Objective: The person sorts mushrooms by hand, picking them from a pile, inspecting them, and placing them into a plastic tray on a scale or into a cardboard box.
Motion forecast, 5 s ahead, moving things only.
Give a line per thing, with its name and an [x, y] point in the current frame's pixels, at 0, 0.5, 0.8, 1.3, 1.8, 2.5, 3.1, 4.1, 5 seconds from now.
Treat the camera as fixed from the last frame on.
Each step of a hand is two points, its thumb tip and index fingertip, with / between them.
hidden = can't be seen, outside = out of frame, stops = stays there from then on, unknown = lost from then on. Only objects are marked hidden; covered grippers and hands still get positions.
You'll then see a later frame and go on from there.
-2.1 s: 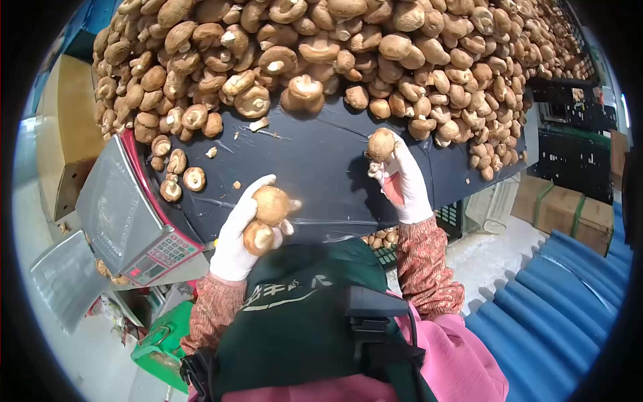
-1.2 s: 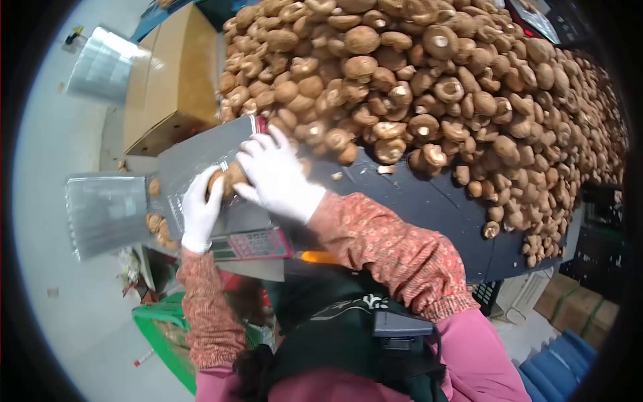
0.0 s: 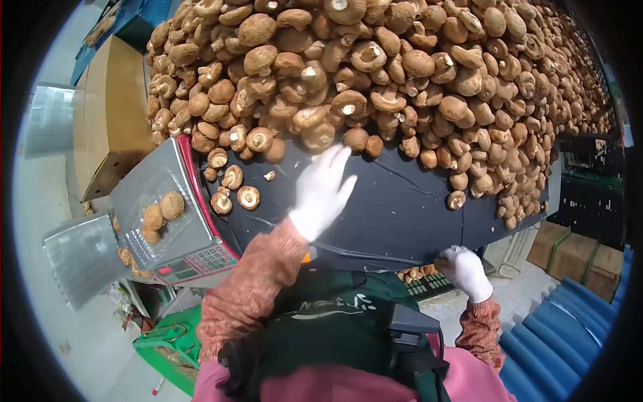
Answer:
brown mushroom with white stem: [356, 140] [360, 165] [344, 181] [335, 201] [320, 214] [316, 223] [257, 234] [142, 246] [140, 246]
small brown mushroom: [374, 146] [374, 146] [374, 146] [371, 149] [397, 212] hidden hidden hidden hidden
brown mushroom: [410, 147] [410, 147] [410, 147] [410, 147] [410, 147] [410, 151] [305, 185] [163, 233] [163, 233]
left hand: [349, 177]/[347, 149] [345, 168]/[358, 158] [321, 182]/[344, 166] [319, 200]/[331, 181] [304, 211]/[322, 190] [306, 219]/[325, 205] [264, 252]/[256, 210] [150, 253]/[131, 235] [178, 221]/[158, 198]
right hand: [443, 268]/[443, 259] [422, 231]/[425, 216] [386, 190]/[390, 172] [365, 162]/[375, 141] [406, 222]/[398, 200] [416, 159]/[409, 153] [313, 198]/[306, 165] [228, 221]/[209, 214] [281, 196]/[265, 186]

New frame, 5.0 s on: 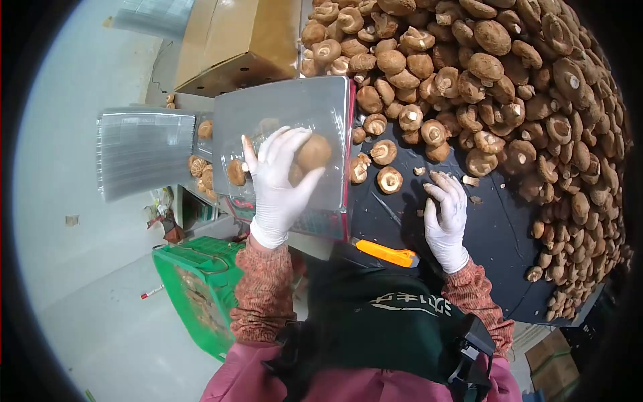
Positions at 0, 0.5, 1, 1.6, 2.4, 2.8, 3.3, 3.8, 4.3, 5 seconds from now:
round brown mushroom: [313, 153] [384, 200] [435, 232] hidden hidden hidden hidden hidden hidden hidden
tan mushroom: hidden hidden hidden hidden hidden hidden [461, 158] [456, 174] [454, 184] [443, 211]
large cracked-cap mushroom: hidden hidden hidden hidden hidden hidden [481, 186] [481, 186] [481, 186] [506, 209]
bunch of brown mushrooms: hidden hidden hidden [509, 86] [555, 104] [495, 166] [472, 205] stops
left hand: [317, 172]/[308, 136] [377, 225]/[386, 174] [426, 261]/[441, 214] [466, 230]/[485, 183] [576, 140]/[590, 87] [495, 201]/[508, 159] [453, 208]/[453, 169] [463, 195]/[459, 156] [463, 214]/[453, 165] [445, 237]/[446, 188]
right hand: [432, 201]/[429, 185] [391, 212]/[398, 180] [439, 241]/[445, 217] [530, 280]/[553, 255] [580, 112]/[593, 94] [531, 189]/[552, 170] [574, 257]/[580, 242] [522, 240]/[531, 227] [489, 227]/[500, 209] [534, 226]/[510, 201]

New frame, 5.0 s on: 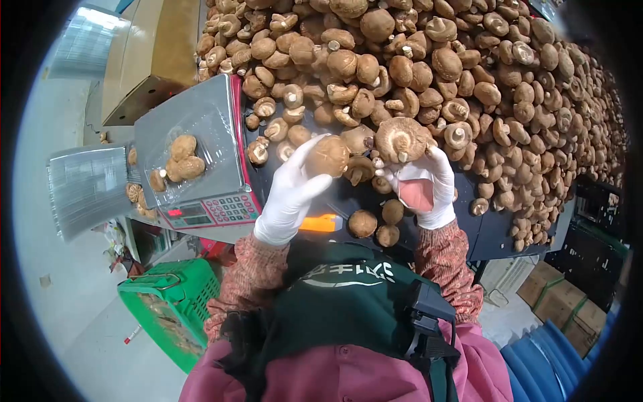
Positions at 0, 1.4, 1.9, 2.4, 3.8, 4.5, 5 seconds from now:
tan mushroom: [327, 157] [158, 159] stops
large cracked-cap mushroom: [400, 140] [211, 140] stops
brown mushroom with thick stem: [362, 223] [362, 223] [362, 223] [363, 219] [311, 229] [271, 214] [251, 228]
small round mushroom: [387, 235] [387, 235] [387, 235] [387, 235] [440, 247] hidden hidden
round brown mushroom: [393, 211] [393, 211] [393, 211] [393, 211] [393, 211] [304, 195] [307, 190]
left hand: [329, 177]/[325, 136] [166, 178]/[144, 152] [157, 177]/[148, 167] [179, 193]/[169, 175] [296, 256]/[313, 209] [255, 236]/[264, 199] [231, 247]/[241, 212]
right hand: [435, 144]/[397, 129] [354, 197]/[362, 173] [419, 214]/[427, 196] [356, 237]/[366, 215] [438, 267]/[449, 253] [341, 230]/[350, 209] [298, 209]/[302, 187]

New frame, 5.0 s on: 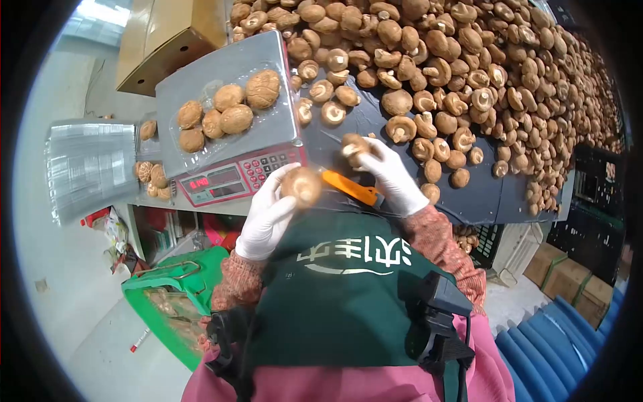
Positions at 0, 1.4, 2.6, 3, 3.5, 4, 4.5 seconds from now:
large cracked-cap mushroom: [262, 88] [262, 88] [277, 133] [263, 106] stops
brown mushroom with thick stem: [300, 187] [179, 166] hidden [133, 165] [129, 194] [225, 183] [352, 163]
round brown mushroom: [355, 149] [260, 72] [248, 73] [249, 81] stops
left hand: [293, 197]/[296, 164] [204, 169]/[162, 151] [278, 151]/[249, 111] [145, 164]/[124, 154] [138, 197]/[115, 187] [241, 197]/[224, 157] [351, 180]/[351, 147]
right hand: [356, 160]/[353, 143] [261, 91]/[266, 57] [251, 87]/[243, 60] [279, 35]/[282, 19] [369, 91]/[366, 81] [356, 142]/[356, 129] [363, 83]/[356, 86]

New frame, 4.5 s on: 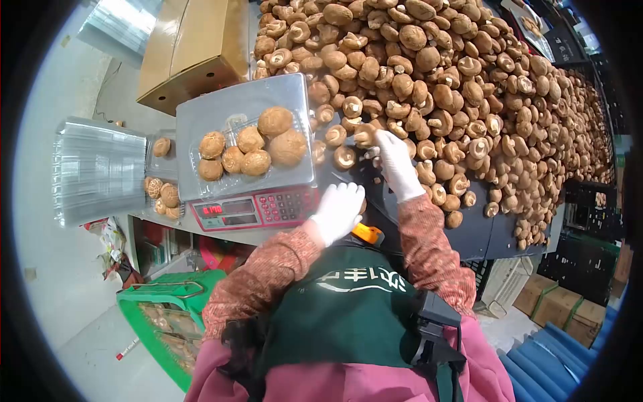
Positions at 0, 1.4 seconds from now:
small mushroom with pale stem: [366, 136] [260, 202]
left hand: [357, 220]/[359, 190] [242, 202]/[247, 199]
right hand: [375, 133]/[367, 133] [276, 216]/[256, 190]

